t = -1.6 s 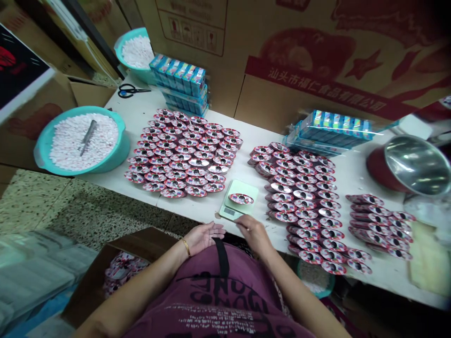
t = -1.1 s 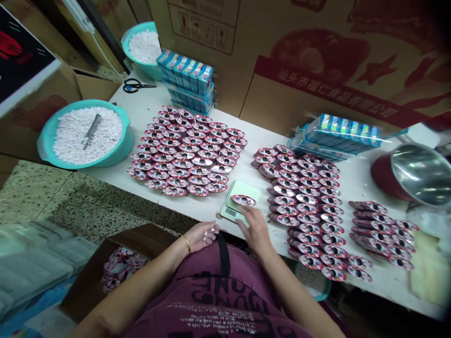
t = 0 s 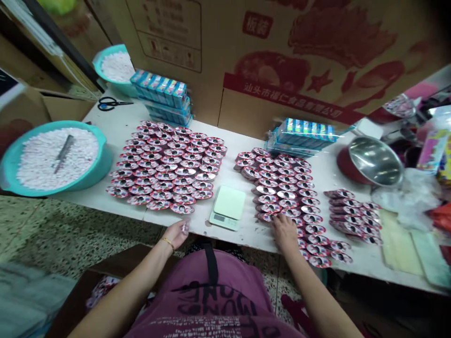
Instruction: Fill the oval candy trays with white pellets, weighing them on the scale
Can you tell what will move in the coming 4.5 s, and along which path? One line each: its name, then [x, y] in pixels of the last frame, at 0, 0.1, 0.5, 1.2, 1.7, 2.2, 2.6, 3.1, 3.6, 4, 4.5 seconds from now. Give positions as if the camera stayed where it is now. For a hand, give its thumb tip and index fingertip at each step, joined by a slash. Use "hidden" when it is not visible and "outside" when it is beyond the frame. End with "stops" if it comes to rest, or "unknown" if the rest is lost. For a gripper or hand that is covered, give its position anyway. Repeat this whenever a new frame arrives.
pink oval candy pack: [267, 217] [267, 217] [227, 204] [228, 204] [228, 204] [224, 213] [220, 219] [228, 211] [230, 201] stops
handful of white pellets: [185, 227] [190, 230] [205, 225] [204, 236] hidden hidden hidden hidden hidden hidden hidden
left hand: [187, 222]/[188, 219] [193, 224]/[195, 221] [205, 219]/[210, 218] [201, 225]/[210, 228] [210, 224]/[215, 228] [219, 220]/[218, 215] [219, 221]/[220, 218] [226, 214]/[230, 207] [215, 212]/[220, 214] [208, 230]/[213, 231] [206, 235]/[210, 238]
right hand: [274, 224]/[273, 219] [273, 224]/[271, 222] [231, 211]/[229, 210] [210, 240]/[207, 239] [213, 237]/[209, 230] [230, 205]/[226, 199] [231, 203]/[223, 207] [236, 202]/[233, 201] [231, 208]/[233, 209] [204, 239]/[202, 241] [200, 248]/[198, 254]

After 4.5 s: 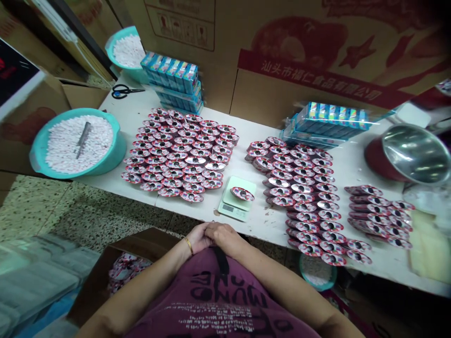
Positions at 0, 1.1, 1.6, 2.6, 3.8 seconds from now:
handful of white pellets: hidden hidden [209, 233] [217, 223] [212, 224]
left hand: [215, 223]/[219, 226] [222, 231]/[227, 226] [212, 228]/[216, 222] [215, 214]/[222, 217] [216, 218]/[220, 211]
right hand: [209, 235]/[206, 241] [240, 218]/[234, 216] [262, 203]/[258, 199] [242, 210]/[239, 201] [220, 220]/[217, 215]

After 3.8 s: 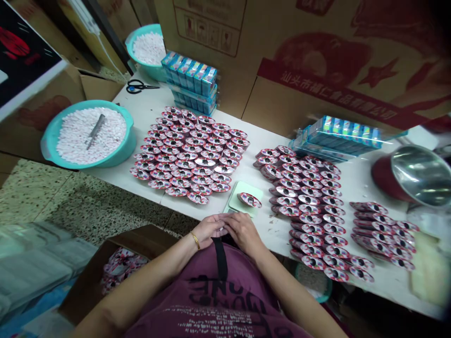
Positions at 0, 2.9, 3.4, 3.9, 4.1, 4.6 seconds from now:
handful of white pellets: [221, 228] [224, 224] [253, 229] [250, 222] hidden hidden
left hand: [226, 223]/[229, 215] [227, 221]/[229, 217] [258, 234]/[262, 224] [252, 225]/[255, 213] [238, 224]/[239, 214] [228, 222]/[229, 216]

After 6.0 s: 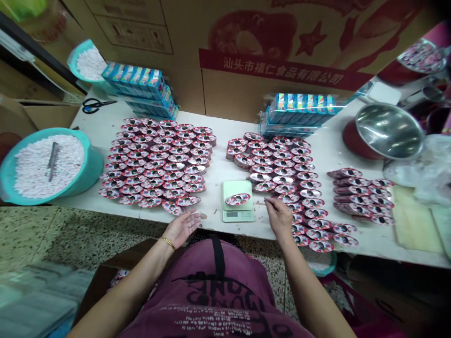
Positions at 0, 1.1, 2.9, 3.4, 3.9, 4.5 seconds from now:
pink oval candy pack: [237, 199] [217, 127] [219, 132] stops
pink oval candy pack: [236, 150] [236, 150] [236, 150] [236, 150] [236, 150] [240, 196]
left hand: [191, 212]/[195, 211] [154, 230]/[157, 225] unknown
right hand: [269, 204]/[265, 200] [219, 126]/[220, 122] [204, 240]/[204, 235] [199, 253]/[198, 248] [203, 238]/[203, 233] [240, 196]/[238, 187]

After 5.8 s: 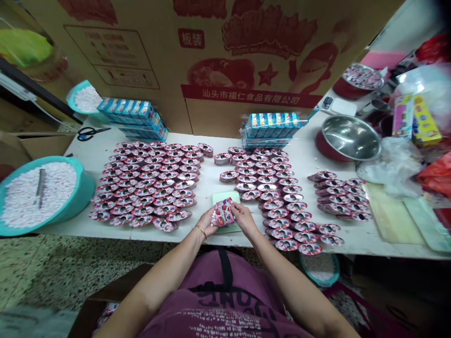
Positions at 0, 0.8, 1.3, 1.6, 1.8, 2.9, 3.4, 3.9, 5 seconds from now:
pink oval candy pack: [223, 213] [225, 205] [224, 206] [224, 206] [224, 206] [223, 207] [223, 207] [203, 171] [207, 163]
pink oval candy pack: [223, 158] [223, 158] [223, 158] [223, 158] [223, 158] [223, 158] [223, 158] [223, 158] [223, 177]
handful of white pellets: hidden [199, 227] [200, 228] [196, 231] [196, 230] [191, 234] [187, 235] [164, 239] [172, 235]
left hand: [219, 206]/[225, 206] [200, 215]/[199, 220] [200, 215]/[200, 220] [197, 218]/[197, 223] [197, 218]/[197, 223] [193, 222]/[192, 226] [190, 222]/[189, 227] [166, 226]/[166, 231] [172, 222]/[174, 225]
right hand: [231, 207]/[227, 206] [225, 202]/[223, 199] [227, 198]/[224, 199] [232, 211]/[230, 211] [235, 208]/[228, 206] [241, 210]/[239, 207] [236, 204]/[234, 204] [205, 174]/[212, 172] [226, 183]/[228, 185]

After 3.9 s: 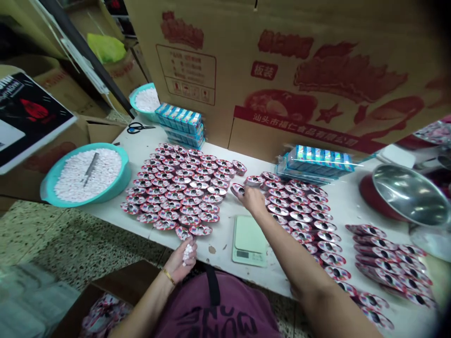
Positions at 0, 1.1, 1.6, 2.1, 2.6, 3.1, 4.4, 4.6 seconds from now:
pink oval candy pack: [238, 191] [240, 181] stops
pink oval candy pack: [254, 180] [257, 203] [255, 236] [255, 236] [255, 236] [252, 236] [237, 188] [237, 188]
handful of white pellets: [188, 253] [198, 252] [218, 255] [222, 261] [230, 280] [227, 272] [206, 258] [209, 258]
left hand: [192, 240]/[191, 244] [200, 237]/[202, 242] [220, 245]/[224, 245] [226, 251]/[232, 250] [239, 271]/[245, 276] [233, 262]/[240, 265] [210, 248]/[216, 248] [213, 249]/[220, 249]
right hand: [239, 195]/[245, 194] [262, 212]/[262, 213] [254, 273]/[248, 273] [264, 269]/[259, 264] [242, 286]/[235, 277] [265, 243]/[254, 238] [257, 204]/[259, 204] [261, 209]/[261, 210]

